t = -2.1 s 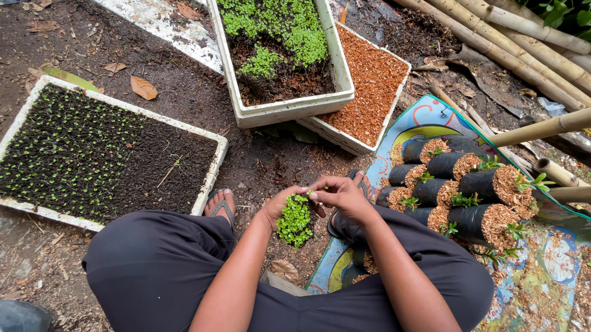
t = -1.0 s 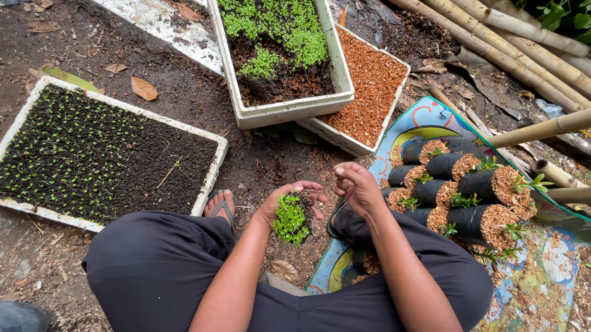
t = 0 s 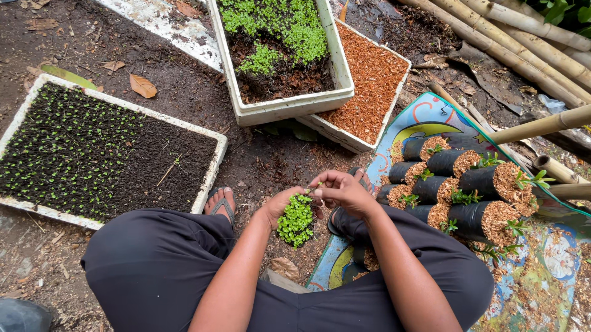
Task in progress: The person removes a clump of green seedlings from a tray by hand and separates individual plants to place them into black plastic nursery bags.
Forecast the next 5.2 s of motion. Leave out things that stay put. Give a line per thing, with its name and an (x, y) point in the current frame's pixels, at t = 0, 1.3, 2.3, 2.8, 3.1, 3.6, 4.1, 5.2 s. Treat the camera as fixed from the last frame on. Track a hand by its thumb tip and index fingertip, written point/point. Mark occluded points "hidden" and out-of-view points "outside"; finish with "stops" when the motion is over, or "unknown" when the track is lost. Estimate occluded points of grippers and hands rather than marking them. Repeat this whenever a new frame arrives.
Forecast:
clump of green seedlings with soil: (296, 220) (298, 225) (295, 228) (286, 219) (281, 217) (295, 218) (303, 212) (299, 212)
tiny green seedling: (317, 187) (315, 188) (177, 157) stops
left hand: (312, 195)/(322, 198) (317, 195)/(321, 195) (300, 199)/(305, 197) (293, 186)/(304, 192) (282, 176)/(301, 193) (299, 177)/(305, 189) (305, 183)/(310, 186) (305, 186)/(310, 184)
right hand: (316, 193)/(315, 185) (315, 189)/(316, 186) (202, 144)/(207, 136) (218, 130)/(224, 131) (313, 191)/(313, 183) (309, 204)/(306, 190) (316, 189)/(315, 185) (323, 188)/(321, 181)

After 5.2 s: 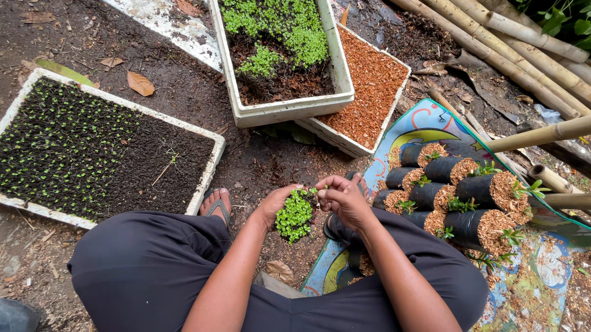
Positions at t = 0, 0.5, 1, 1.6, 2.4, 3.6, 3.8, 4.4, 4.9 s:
clump of green seedlings with soil: (295, 216) (295, 216) (292, 218) (291, 221) (295, 225) (296, 233) (296, 234) (295, 232) (295, 238)
tiny green seedling: (313, 191) (314, 189) (327, 176) (320, 181) (324, 179) (331, 184) (338, 178) (248, 165) (174, 154)
left hand: (302, 190)/(307, 188) (302, 189)/(308, 188) (302, 193)/(315, 191) (302, 192)/(312, 183) (313, 193)/(314, 192) (320, 204)/(319, 206) (320, 204)/(320, 206) (308, 203)/(311, 202) (303, 201)/(311, 194)
right hand: (320, 193)/(318, 186) (312, 191)/(314, 189) (331, 178)/(331, 176) (320, 183)/(322, 183) (322, 182)/(324, 182) (318, 191)/(318, 188) (325, 183)/(326, 181) (316, 165)/(319, 163) (180, 136)/(188, 122)

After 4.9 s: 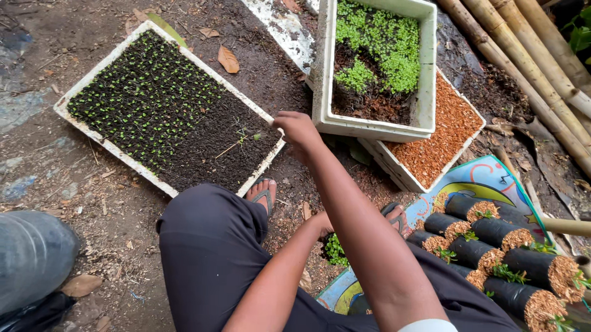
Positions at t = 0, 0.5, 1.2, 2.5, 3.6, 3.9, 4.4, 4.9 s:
clump of green seedlings with soil: (335, 249) (341, 237) (353, 236) (355, 246) (345, 245) (344, 240) (343, 249) (350, 242)
left hand: (354, 217)/(362, 212) (361, 209)/(367, 206) (365, 198)/(368, 201) (381, 220)/(384, 220) (368, 223)/(374, 213) (363, 213)/(371, 208) (366, 210)/(367, 218) (365, 210)/(366, 213)
right hand: (271, 122)/(278, 111) (367, 173)/(368, 168) (376, 226)/(378, 218) (383, 218)/(384, 216) (314, 140)/(316, 137) (363, 169)/(362, 163) (374, 244)/(368, 226) (380, 227)/(377, 223)

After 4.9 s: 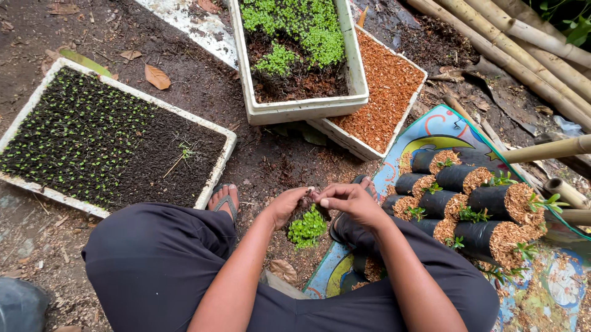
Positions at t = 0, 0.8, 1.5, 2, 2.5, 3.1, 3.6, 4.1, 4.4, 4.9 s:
clump of green seedlings with soil: (307, 225) (303, 232) (303, 234) (302, 237) (307, 223) (307, 224) (307, 230) (304, 235) (302, 234) (301, 220)
tiny green seedling: hidden hidden hidden hidden (324, 195) (335, 180) (337, 184) (321, 170) hidden hidden
left hand: (314, 190)/(317, 193) (327, 202)/(335, 193) (329, 206)/(332, 209) (324, 203)/(318, 216) (315, 187)/(321, 189) (318, 188)/(327, 183) (326, 198)/(330, 197) (320, 207)/(320, 206) (317, 204)/(319, 203) (304, 189)/(308, 187)
right hand: (320, 203)/(318, 200) (329, 188)/(326, 187) (338, 181)/(334, 176) (319, 229)/(313, 219) (321, 202)/(320, 198) (335, 182)/(333, 178) (328, 187)/(328, 183) (317, 171)/(317, 170) (231, 144)/(233, 137) (277, 146)/(282, 146)

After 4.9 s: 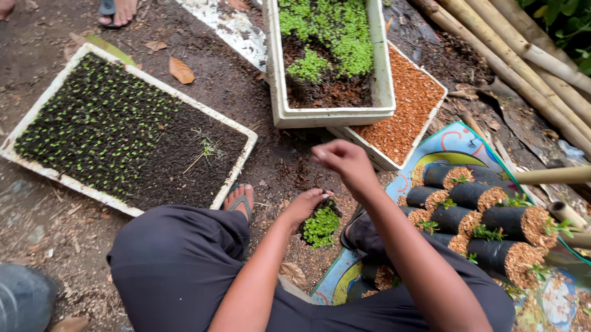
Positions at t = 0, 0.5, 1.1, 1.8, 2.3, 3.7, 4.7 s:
clump of green seedlings with soil: (321, 225) (326, 231) (330, 225) (325, 220) (319, 206) (320, 201) (330, 206)
left hand: (327, 195)/(330, 193) (334, 199)/(338, 196) (338, 187)/(340, 193) (332, 195)/(352, 197) (317, 182)/(341, 184) (310, 180)/(333, 182) (332, 183)/(340, 188)
right hand: (314, 152)/(317, 152) (344, 218)/(340, 203) (361, 193)/(357, 189) (356, 197)/(353, 195) (367, 193)/(364, 187) (360, 199)/(357, 191) (350, 200)/(349, 196)

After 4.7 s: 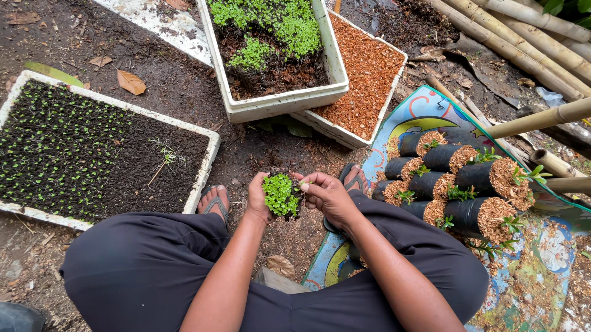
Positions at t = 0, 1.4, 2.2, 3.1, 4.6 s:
clump of green seedlings with soil: (282, 195) (279, 205) (264, 189) (316, 181) (294, 190)
left hand: (279, 171)/(289, 174) (271, 173)/(283, 172) (256, 168)/(266, 170) (272, 167)/(274, 164) (282, 178)/(298, 175)
right hand: (299, 185)/(298, 181) (205, 147)/(207, 141) (291, 185)/(299, 157) (320, 194)/(323, 172) (307, 192)/(308, 177)

